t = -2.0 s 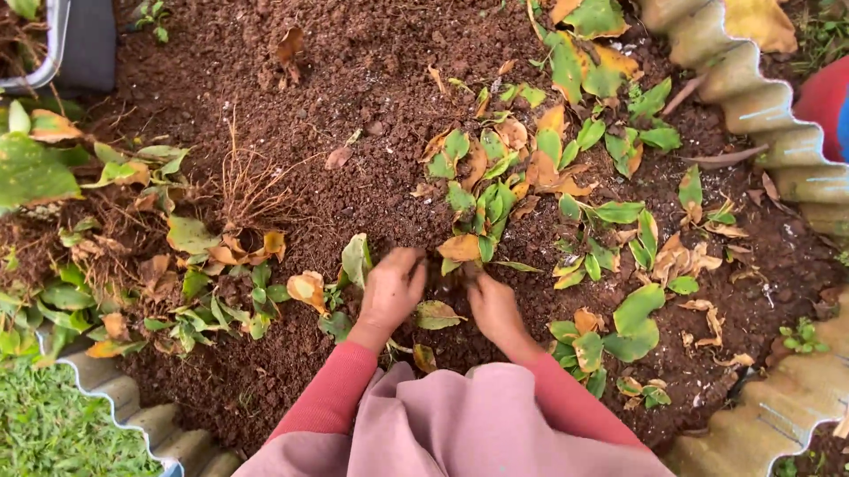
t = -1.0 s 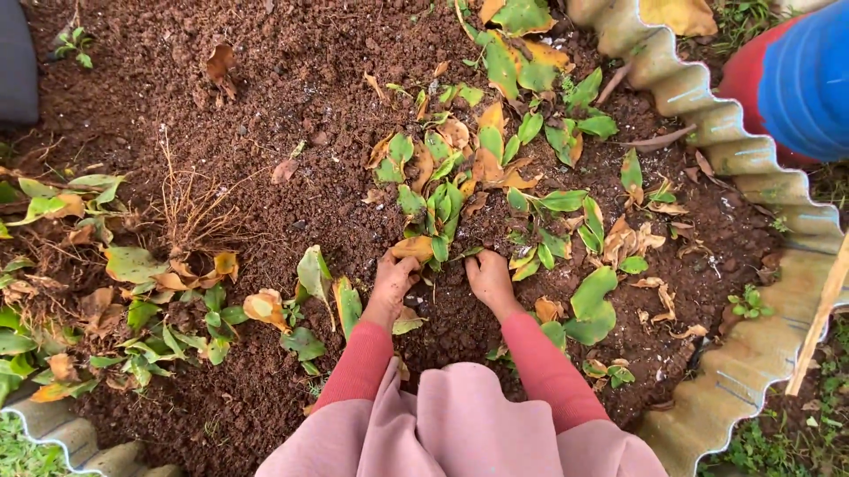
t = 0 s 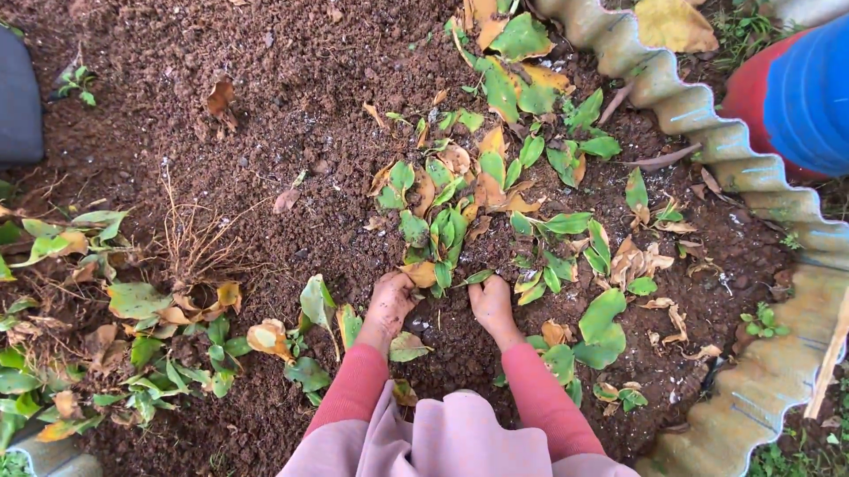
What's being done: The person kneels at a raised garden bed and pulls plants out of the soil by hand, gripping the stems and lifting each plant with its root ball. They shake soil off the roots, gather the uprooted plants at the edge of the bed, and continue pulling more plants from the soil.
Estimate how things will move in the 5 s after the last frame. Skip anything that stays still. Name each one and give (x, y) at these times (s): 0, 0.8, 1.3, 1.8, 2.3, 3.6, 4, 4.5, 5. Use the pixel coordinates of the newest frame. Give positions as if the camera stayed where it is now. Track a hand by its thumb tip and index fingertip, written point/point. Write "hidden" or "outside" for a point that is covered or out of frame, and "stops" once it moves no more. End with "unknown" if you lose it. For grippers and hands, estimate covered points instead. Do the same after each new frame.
thin wooden stick: hidden hidden hidden (596, 408) (601, 399) (581, 380) (592, 375) (611, 357) hidden
left hand: (411, 284)/(413, 275) (427, 274)/(416, 271) (421, 272)/(417, 264) (444, 305)/(415, 279) (431, 291)/(421, 275) (428, 289)/(423, 272) (428, 283)/(418, 273) (433, 288)/(418, 274) (435, 294)/(425, 277)
right hand: (471, 280)/(468, 284) (479, 287)/(476, 285) (478, 285)/(477, 273) (489, 298)/(486, 299) (475, 307)/(478, 308) (465, 295)/(466, 298) (458, 314)/(457, 308) (532, 326)/(528, 309) (455, 286)/(467, 258)

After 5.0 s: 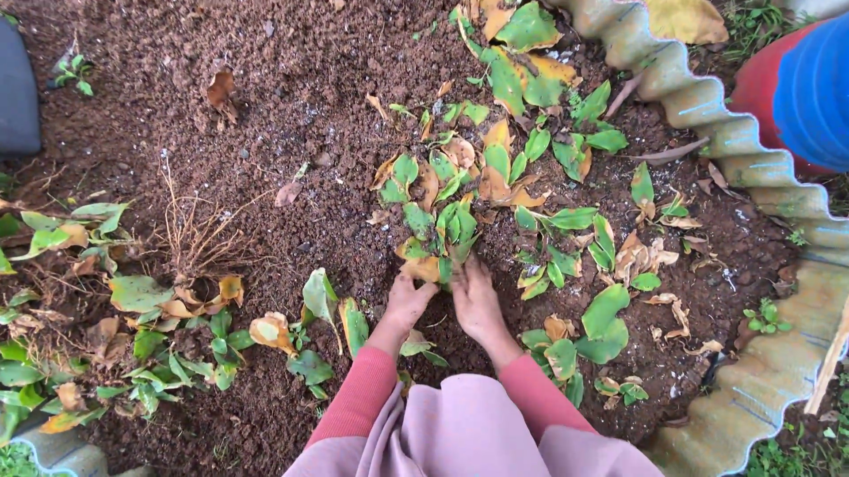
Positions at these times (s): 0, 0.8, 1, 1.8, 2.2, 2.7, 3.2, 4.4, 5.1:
leafy plant clump with root ball: (440, 242) (439, 248) (442, 248) (445, 241) (429, 246) (422, 251) (416, 254) (426, 243) (432, 234)
thin wooden stick: hidden hidden hidden (604, 330) (573, 333) (567, 291) (569, 286) hidden (562, 357)
left hand: (434, 287)/(425, 270) (440, 293)/(435, 269) (439, 289)/(435, 267) (446, 287)/(454, 259) (441, 301)/(440, 261) (441, 303)/(441, 267) (441, 293)/(439, 273) (445, 268)/(446, 244) (449, 261)/(447, 234)
right hand: (455, 279)/(467, 252) (454, 282)/(461, 259) (460, 278)/(466, 256) (503, 255)/(497, 252) (469, 238)/(465, 242) (459, 251)/(459, 253) (458, 240)/(460, 241) (479, 274)/(482, 279) (479, 271)/(478, 272)

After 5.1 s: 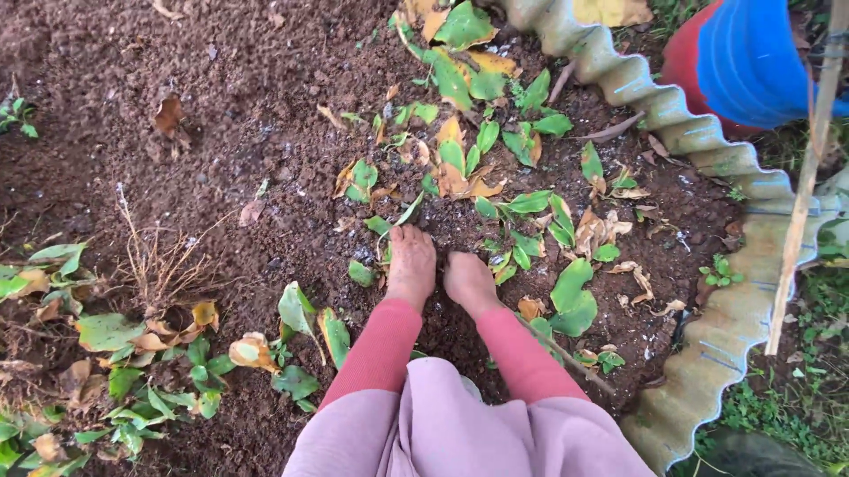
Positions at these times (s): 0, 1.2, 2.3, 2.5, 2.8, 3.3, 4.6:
thin wooden stick: (547, 342) (552, 308) (624, 353) (598, 334) stops
right hand: (453, 268)/(453, 269) (455, 262)/(458, 265) (537, 274)/(545, 252) (457, 273)/(449, 262) (446, 250)/(432, 258) (437, 243)/(436, 260) (440, 241)/(424, 250)

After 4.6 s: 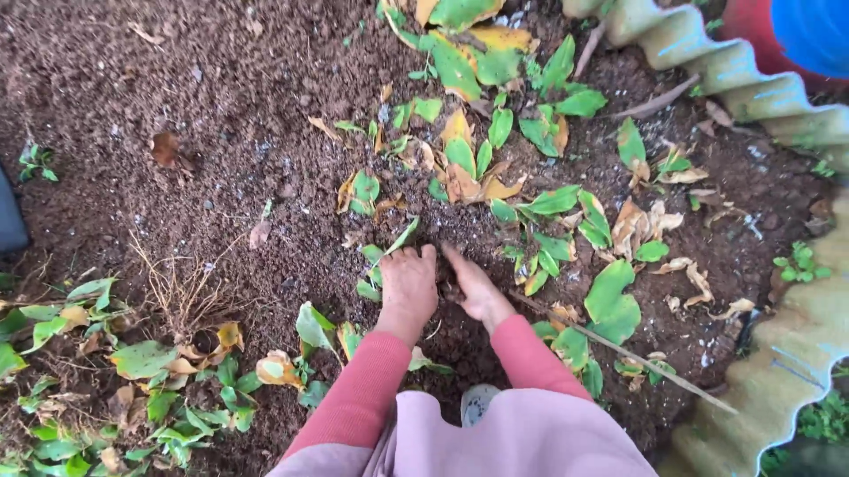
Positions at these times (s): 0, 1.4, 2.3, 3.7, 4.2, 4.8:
leafy plant clump with root ball: (401, 262) (228, 335) (263, 268) (172, 418) (157, 414) (154, 414)
left hand: (423, 285)/(420, 259) (241, 406)/(206, 354) (173, 468)/(159, 424) (149, 440)/(186, 352) (164, 437)/(141, 365) (106, 466)/(132, 380)
right hand: (449, 248)/(433, 257) (265, 347)/(253, 306) (253, 209)/(256, 185) (119, 433)/(147, 370) (143, 463)/(139, 373) (183, 409)/(180, 364)

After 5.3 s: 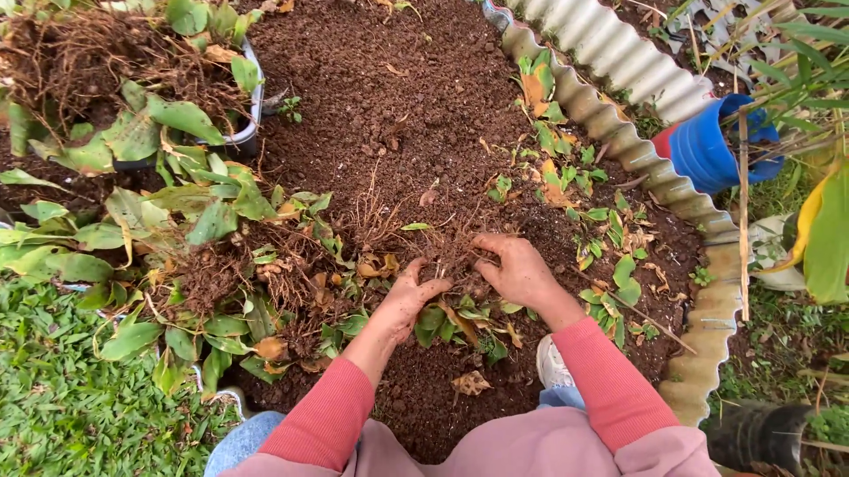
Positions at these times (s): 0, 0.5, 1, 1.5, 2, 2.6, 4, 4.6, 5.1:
leafy plant clump with root ball: (454, 281) (469, 276) (428, 281) (434, 276) (427, 286) (440, 286) (406, 272) (455, 218) (223, 178)
left hand: (452, 284)/(423, 260) (445, 283)/(429, 255) (409, 254)/(422, 252) (401, 253)/(423, 250) (376, 252)/(427, 252) (435, 282)/(423, 237) (416, 268)/(406, 239) (395, 291)/(379, 265) (360, 278)/(346, 257)
right hand: (480, 266)/(478, 241) (518, 257)/(506, 231) (479, 294)/(468, 259) (505, 241)/(511, 216) (575, 196)/(575, 189) (470, 251)/(452, 235) (466, 243)/(455, 221) (486, 177)/(482, 161) (283, 136)/(260, 76)

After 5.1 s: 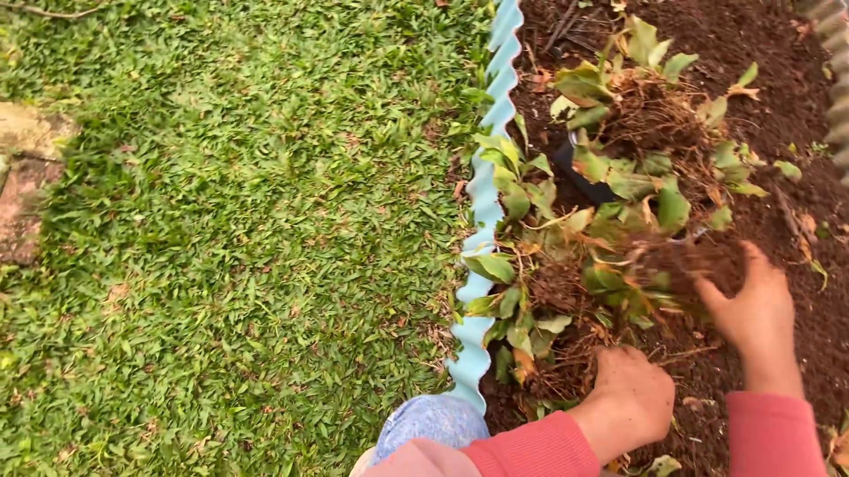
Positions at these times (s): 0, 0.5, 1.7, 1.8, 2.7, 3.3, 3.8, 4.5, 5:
leafy plant clump with root ball: (663, 272) (599, 291) (599, 291) (599, 291) (652, 245) (641, 297) stops
bunch of uprooted plants with tangled roots: (557, 272) (557, 272) (552, 278) (564, 264) (577, 245) (559, 246) (541, 272) stops
left hand: (650, 424)/(636, 388) (673, 380)/(667, 358) unknown
right hand: (700, 281)/(742, 242) (517, 353)/(512, 289) (543, 322)/(559, 285) (551, 307)/(581, 277) (587, 244)/(624, 232) (580, 242)/(589, 230) outside outside (668, 475)/(697, 474)

